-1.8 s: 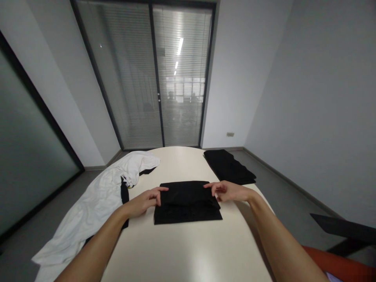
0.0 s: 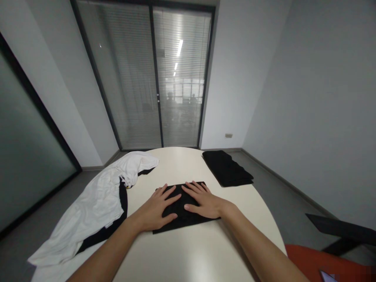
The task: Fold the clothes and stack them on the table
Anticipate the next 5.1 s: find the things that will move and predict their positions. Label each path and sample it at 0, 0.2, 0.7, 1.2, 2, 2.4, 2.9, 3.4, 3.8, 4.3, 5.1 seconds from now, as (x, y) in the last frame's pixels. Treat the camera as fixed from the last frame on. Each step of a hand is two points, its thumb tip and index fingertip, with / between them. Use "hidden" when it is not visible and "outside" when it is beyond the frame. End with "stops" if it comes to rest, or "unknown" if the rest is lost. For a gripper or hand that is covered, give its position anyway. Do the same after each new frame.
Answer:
plain black T-shirt: (184, 206) (184, 209) (187, 215) (188, 216) (186, 212) (189, 212) (191, 210) (190, 208) (192, 207) (186, 200) (188, 200)
left hand: (175, 215)/(182, 194) (177, 211)/(183, 198) (177, 216)/(184, 199) (175, 218)/(187, 200) (188, 247)/(205, 225) (189, 226)/(196, 205) (185, 206)/(187, 197) (187, 212)/(186, 193) (187, 213)/(187, 191) (181, 200)/(177, 187) (168, 188)/(167, 190)
right hand: (186, 209)/(182, 187) (189, 199)/(182, 192) (196, 203)/(182, 190) (193, 201)/(184, 188) (191, 198)/(187, 184) (192, 200)/(187, 185) (195, 189)/(193, 181) (195, 197)/(195, 181) (198, 197)/(198, 181) (205, 205)/(211, 200) (204, 187)/(205, 186)

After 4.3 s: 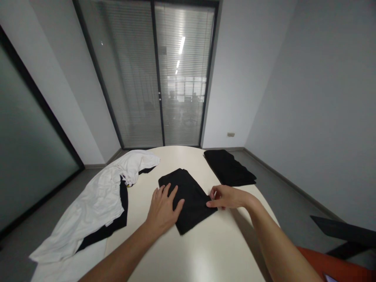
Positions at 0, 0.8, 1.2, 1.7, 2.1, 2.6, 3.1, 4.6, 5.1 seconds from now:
plain black T-shirt: (187, 200) (189, 200) (191, 209) (192, 209) (201, 202) (211, 174) (227, 157) (229, 163) (229, 164)
left hand: (181, 200)/(178, 186) (168, 188)/(167, 189) (171, 194)/(174, 186) (168, 189)/(169, 179) (174, 194)/(172, 183) (174, 199)/(172, 186) stops
right hand: (206, 205)/(212, 201) (206, 186)/(206, 186) (204, 193)/(207, 194) (191, 192)/(197, 190) (206, 185)/(208, 182) (214, 160)/(216, 159) (230, 145)/(233, 144) (215, 153)/(221, 152) (219, 156)/(226, 155)

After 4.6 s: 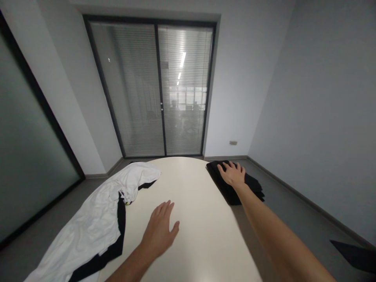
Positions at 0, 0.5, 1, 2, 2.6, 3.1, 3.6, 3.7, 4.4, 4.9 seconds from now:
white T-shirt: (95, 217) (95, 217) (95, 217) (95, 218) (122, 212) (142, 216) (173, 228) (176, 228) (182, 223) (179, 218)
left hand: (175, 221)/(174, 204) (175, 220)/(174, 204) (170, 214)/(169, 201) (116, 194)/(110, 188) (147, 204)/(155, 201) (168, 219)/(168, 206) (192, 258)/(200, 241) (179, 228)/(181, 211) (172, 220)/(170, 210) (163, 222)/(163, 204)
right hand: (219, 166)/(224, 164) (223, 170)/(230, 168) (219, 172)/(221, 170) (202, 198)/(202, 196) (202, 199)/(202, 196) (202, 200)/(201, 196) (187, 213)/(183, 204) (191, 207)/(189, 208) (222, 193)/(219, 185) (196, 212)/(192, 200)

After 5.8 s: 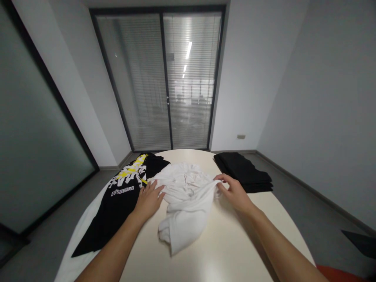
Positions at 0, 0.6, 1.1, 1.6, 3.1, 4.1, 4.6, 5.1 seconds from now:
white T-shirt: (187, 200) (189, 199) (187, 192) (188, 193) (190, 188) (190, 188) (188, 187) (192, 191)
left hand: (163, 193)/(164, 187) (172, 203)/(175, 202) (156, 183)/(157, 181) (171, 198)/(171, 186) (175, 189)/(175, 180) (169, 183)/(166, 184) (143, 173)/(141, 172) (162, 186)/(162, 178)
right hand: (219, 184)/(213, 183) (209, 197)/(205, 196) (225, 182)/(220, 176) (217, 184)/(215, 184) (203, 195)/(201, 184) (215, 185)/(211, 179) (224, 179)/(224, 181) (223, 205)/(230, 204)

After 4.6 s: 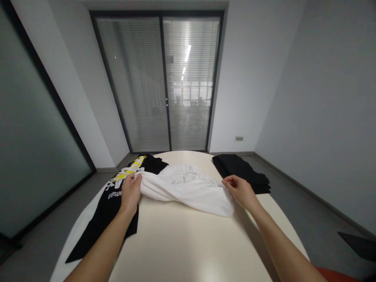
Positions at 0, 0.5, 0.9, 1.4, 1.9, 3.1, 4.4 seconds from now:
white T-shirt: (187, 189) (190, 193) (189, 190) (190, 189) (191, 184) (190, 200) (192, 215)
left hand: (142, 174)/(139, 174) (161, 188)/(161, 180) (171, 203)/(173, 191) (161, 196)/(160, 183) (140, 173)/(142, 170) (157, 216)/(153, 221) (174, 239)/(178, 236)
right hand: (223, 181)/(223, 183) (222, 207)/(229, 206) (213, 191)/(217, 187) (222, 181)/(220, 177) (243, 168)/(245, 166) (242, 197)/(240, 202) (221, 244)/(224, 243)

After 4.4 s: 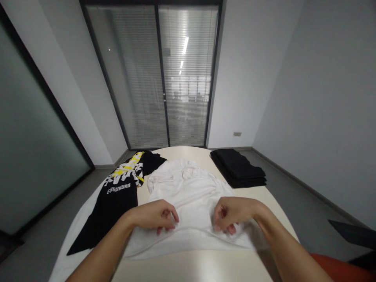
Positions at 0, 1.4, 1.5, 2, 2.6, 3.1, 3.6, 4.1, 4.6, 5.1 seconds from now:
white T-shirt: (190, 208) (190, 197) (190, 197) (191, 199) (191, 205) (192, 215) (192, 215) (192, 226) stops
left hand: (173, 230)/(176, 227) (179, 236)/(180, 231) (179, 233)/(180, 231) (180, 243)/(178, 239) (183, 253)/(192, 209) (191, 240)/(193, 202) (180, 201)/(181, 185) (175, 217)/(172, 196) (178, 197)/(168, 184) (180, 193)/(172, 180)
right hand: (218, 233)/(221, 232) (225, 242)/(216, 225) (224, 239)/(217, 226) (225, 236)/(220, 231) (205, 206)/(203, 203) (204, 216)/(200, 181) (211, 182)/(208, 173) (216, 198)/(215, 183) (214, 210)/(216, 193) (215, 208)/(219, 196)

